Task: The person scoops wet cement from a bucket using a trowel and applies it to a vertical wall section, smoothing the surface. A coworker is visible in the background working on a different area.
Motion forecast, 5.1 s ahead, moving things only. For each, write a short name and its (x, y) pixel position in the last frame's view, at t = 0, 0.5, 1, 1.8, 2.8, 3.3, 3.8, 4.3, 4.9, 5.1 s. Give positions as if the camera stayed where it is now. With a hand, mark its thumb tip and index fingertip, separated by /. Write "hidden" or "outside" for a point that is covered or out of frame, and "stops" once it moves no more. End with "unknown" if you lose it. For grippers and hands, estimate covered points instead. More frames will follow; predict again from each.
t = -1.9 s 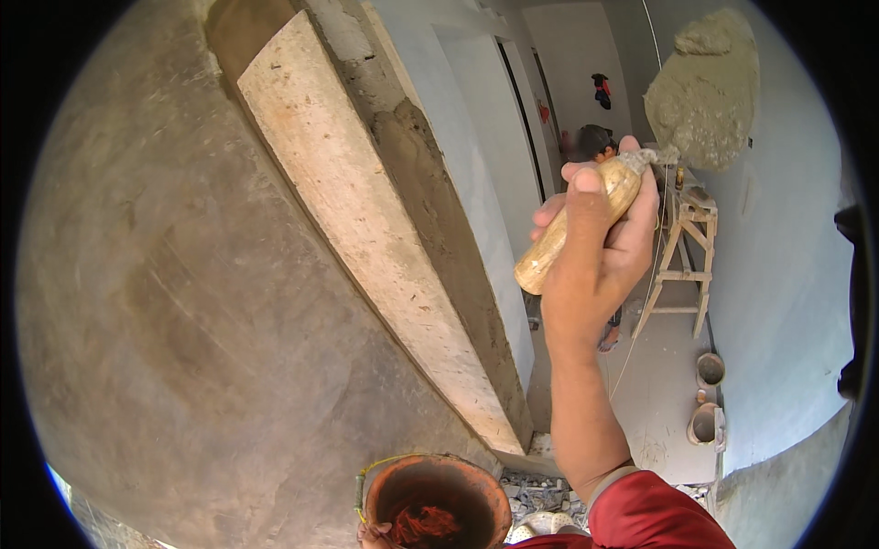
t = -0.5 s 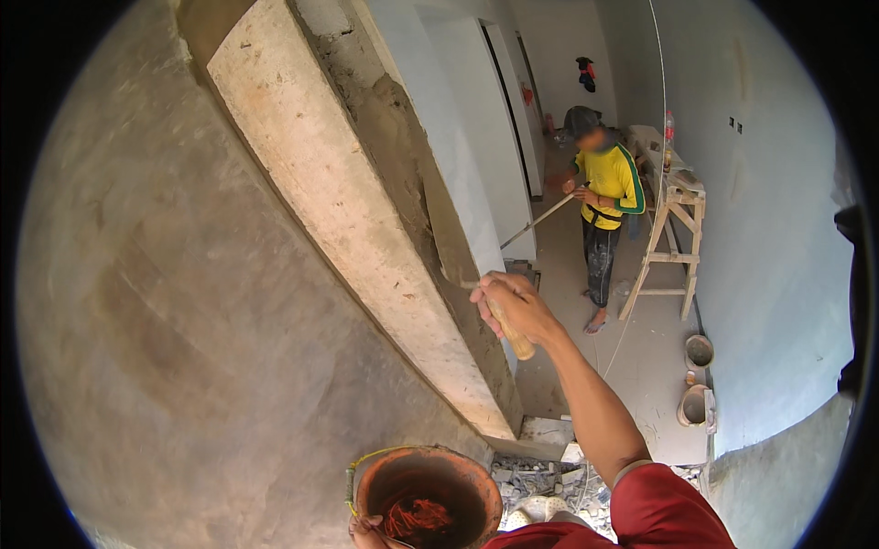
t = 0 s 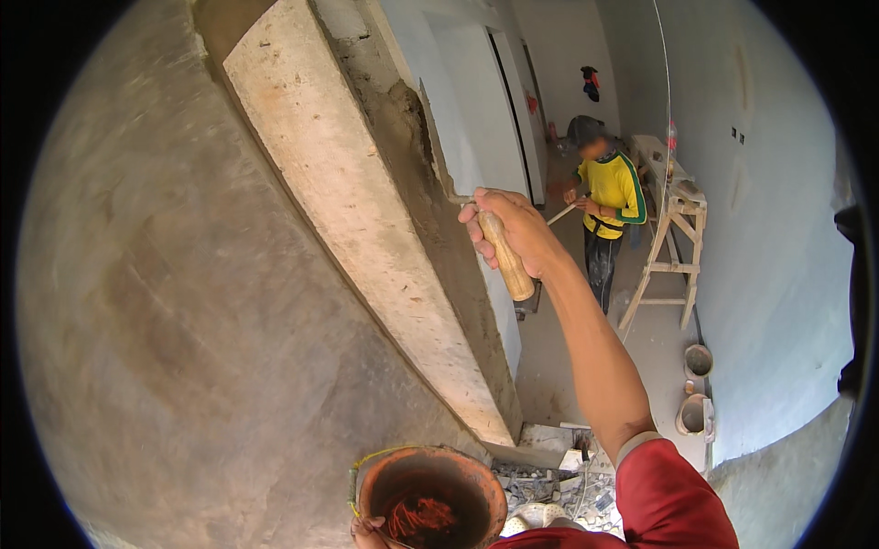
wooden-handled trowel: (461, 200) (443, 268) (486, 267) (473, 265) (479, 311) (523, 420) (480, 465) (444, 478) (472, 503) (444, 500)
orange bucket with yellow handle: (431, 502) (435, 501) (442, 505) (439, 505) (440, 503) (436, 489) (444, 481) stops
left hand: (378, 521)/(376, 506) (380, 513)/(380, 505) (378, 518)/(381, 519) (369, 518)/(377, 519) (379, 513)/(381, 513) (385, 509)/(380, 494) (394, 505)/(390, 492) (386, 505)/(381, 494) stops
right hand: (478, 197)/(469, 227) (467, 270)/(460, 293) (502, 261)/(492, 288) (497, 278)/(498, 296) (497, 322)/(489, 333) (535, 428)/(529, 430) (504, 497)/(491, 473) (493, 509)/(470, 488) (518, 506)/(495, 490) (510, 522)/(480, 500)

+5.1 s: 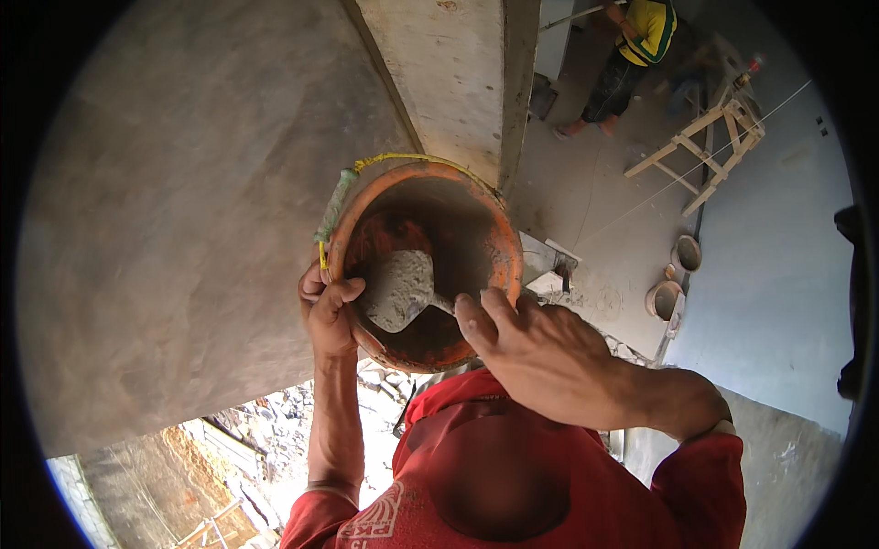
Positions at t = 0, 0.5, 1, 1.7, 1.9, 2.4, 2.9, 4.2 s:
wooden-handled trowel: (431, 298) (439, 244) (456, 306) (459, 266) (454, 244) (465, 251) (469, 284) (454, 306)
orange bucket with yellow handle: (424, 266) (426, 269) (424, 263) (429, 261) (428, 262) (430, 257) (432, 257) (440, 243)
left hand: (353, 288)/(348, 271) (359, 292)/(350, 289) (354, 292)/(347, 288) (364, 291)/(353, 284) (367, 293)/(356, 288) (372, 287)/(357, 291) (375, 290)/(360, 292) (332, 314)/(322, 277)
right hand: (512, 348)/(480, 306) (504, 303)/(470, 259) (508, 336)/(477, 300) (507, 318)/(485, 276) (500, 309)/(480, 264) (492, 302)/(482, 260) (495, 325)/(487, 297) (491, 315)/(462, 324)

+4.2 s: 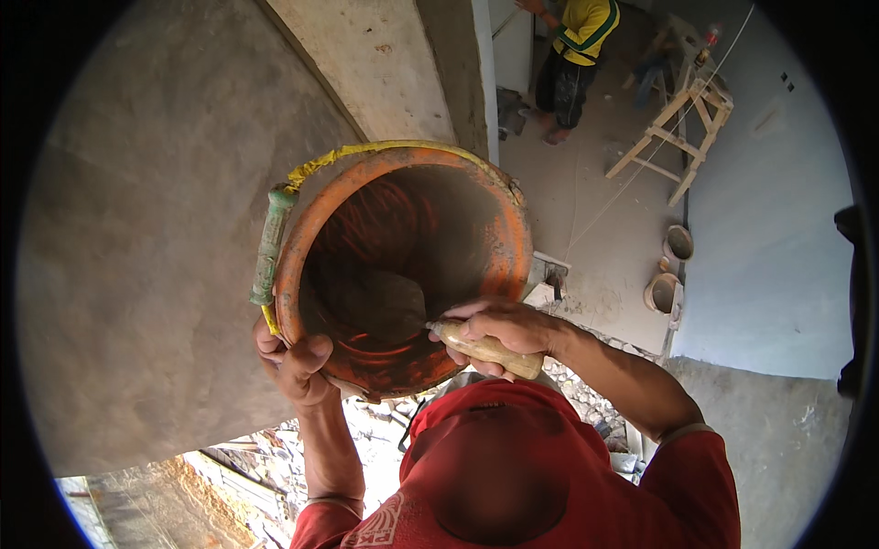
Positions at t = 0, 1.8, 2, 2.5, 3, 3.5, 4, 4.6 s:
wooden-handled trowel: (430, 327) (467, 334) (472, 346) (575, 115) hidden hidden outside outside
orange bucket with yellow handle: (404, 270) (415, 265) (402, 277) (388, 292) (388, 307) stops
left hand: (315, 343)/(303, 312) (359, 301)/(349, 299) (334, 302)/(330, 286) (322, 311)/(314, 303) (323, 323)/(316, 306) (321, 332)/(309, 319) (322, 327)/(321, 325) (320, 326)/(324, 318)
right hand: (464, 331)/(440, 343) (500, 344)/(522, 349) (514, 353)/(509, 363) (618, 246)/(562, 151) unknown

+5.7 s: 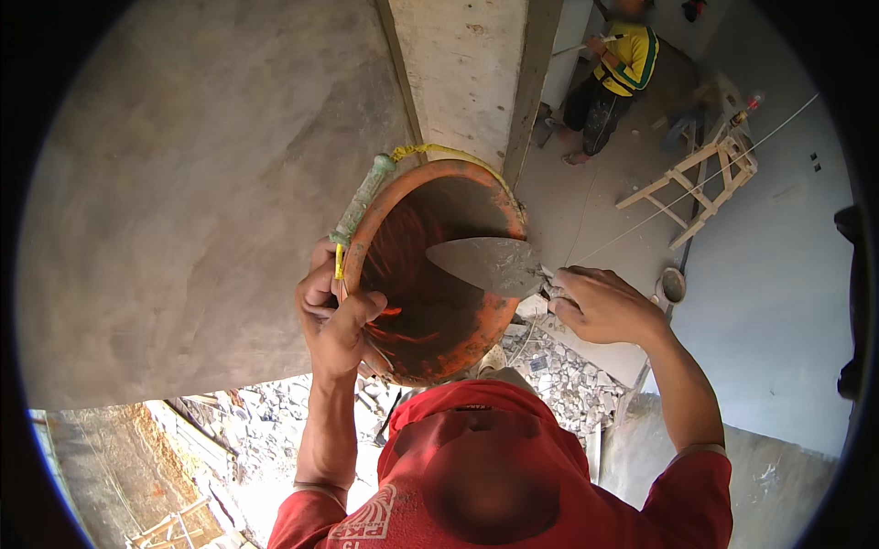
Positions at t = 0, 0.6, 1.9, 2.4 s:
wooden-handled trowel: (530, 276) (507, 315) hidden hidden
orange bucket with yellow handle: (434, 272) (462, 275) (417, 272) (409, 276)
left hand: (369, 305)/(358, 301) (397, 318)/(389, 298) (341, 279)/(331, 274) (339, 287)/(337, 264)
right hand: (558, 303)/(567, 292) (516, 327)/(533, 338) unknown

